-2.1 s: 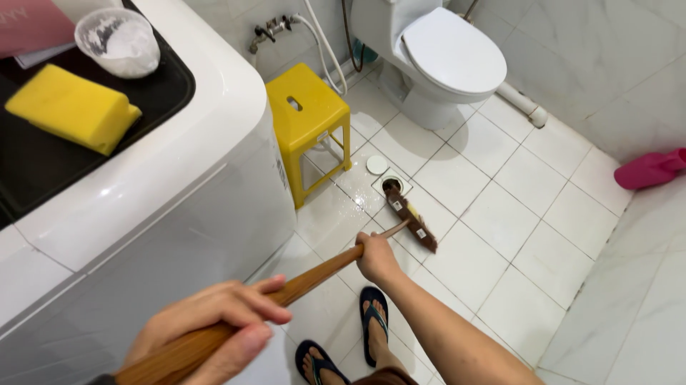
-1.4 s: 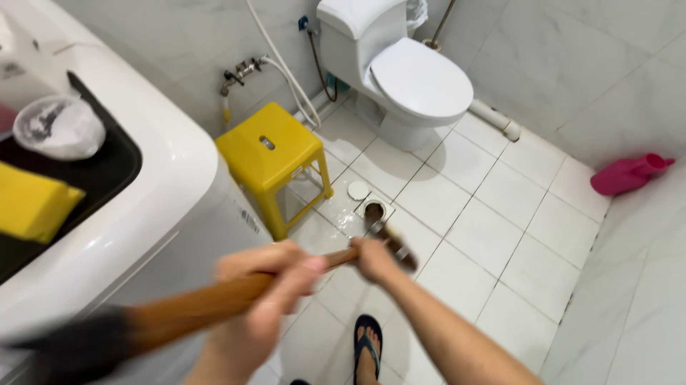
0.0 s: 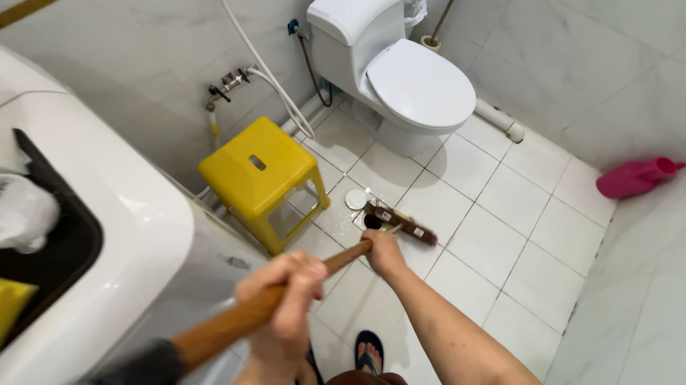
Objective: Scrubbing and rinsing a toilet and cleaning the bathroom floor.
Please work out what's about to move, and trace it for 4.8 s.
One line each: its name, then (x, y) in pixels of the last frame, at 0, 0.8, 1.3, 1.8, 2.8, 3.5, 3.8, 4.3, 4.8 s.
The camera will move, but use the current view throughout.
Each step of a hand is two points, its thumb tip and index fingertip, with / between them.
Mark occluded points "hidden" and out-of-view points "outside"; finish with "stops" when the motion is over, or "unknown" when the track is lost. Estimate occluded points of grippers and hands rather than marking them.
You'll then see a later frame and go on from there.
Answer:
long wooden-handled floor brush: (352, 253) (318, 223) (311, 248) (280, 261) (399, 257) outside outside outside (596, 317)
left hand: (313, 274)/(306, 303) (263, 202)/(255, 223) (252, 235)/(245, 257) (204, 247)/(180, 273) (392, 236)/(380, 247) outside outside (641, 358)/(657, 358) (543, 289)/(560, 285)
right hand: (367, 252)/(363, 251) (339, 239)/(343, 234) (332, 247)/(335, 247) (300, 263)/(311, 262) (400, 273)/(407, 264) (631, 258)/(618, 257) outside outside outside

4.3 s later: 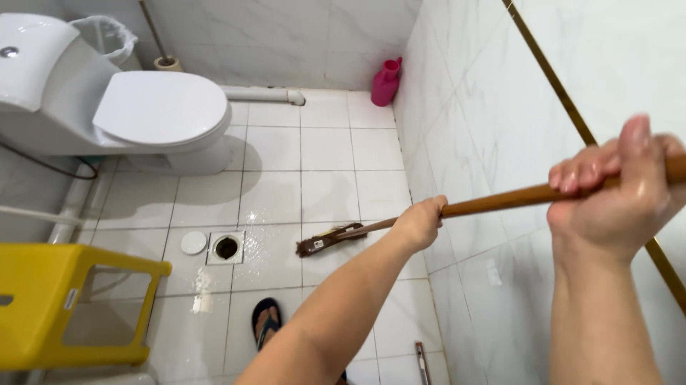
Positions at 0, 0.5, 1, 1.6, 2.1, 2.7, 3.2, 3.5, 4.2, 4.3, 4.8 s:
long wooden-handled floor brush: (459, 209) (396, 213) (404, 197) (381, 137) (373, 158) (486, 236) (489, 210) (453, 161) (438, 146) (431, 141) (368, 109)
left hand: (430, 223)/(437, 216) (371, 214)/(380, 203) (382, 210)/(395, 206) (364, 163)/(368, 157) (352, 173)/(361, 169) (469, 241)/(463, 235) (473, 226)/(466, 222) (434, 186)/(434, 182) (417, 168)/(424, 166) (412, 164)/(421, 162) (348, 130)/(354, 127)
right hand: (623, 125)/(621, 175) (464, 227)/(464, 242) (511, 171)/(509, 202) (453, 74)/(461, 95) (427, 137)/(427, 151) (611, 284)/(641, 294) (636, 199)/(633, 226) (551, 148)/(556, 153) (468, 107)/(460, 119) (470, 101)/(463, 114) (429, 96)/(428, 96)

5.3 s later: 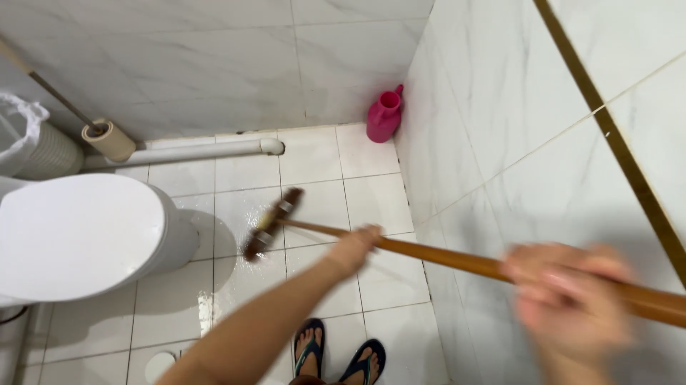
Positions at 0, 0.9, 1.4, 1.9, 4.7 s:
long wooden-handled floor brush: (397, 246) (473, 268) (491, 256) (517, 308) hidden
pink plastic watering can: (384, 115) (384, 115) (384, 115) (384, 115) (372, 126)
left hand: (369, 239)/(376, 236) (445, 257)/(448, 252) (460, 239)/(460, 236) (475, 303)/(490, 296) (356, 132)/(366, 126)

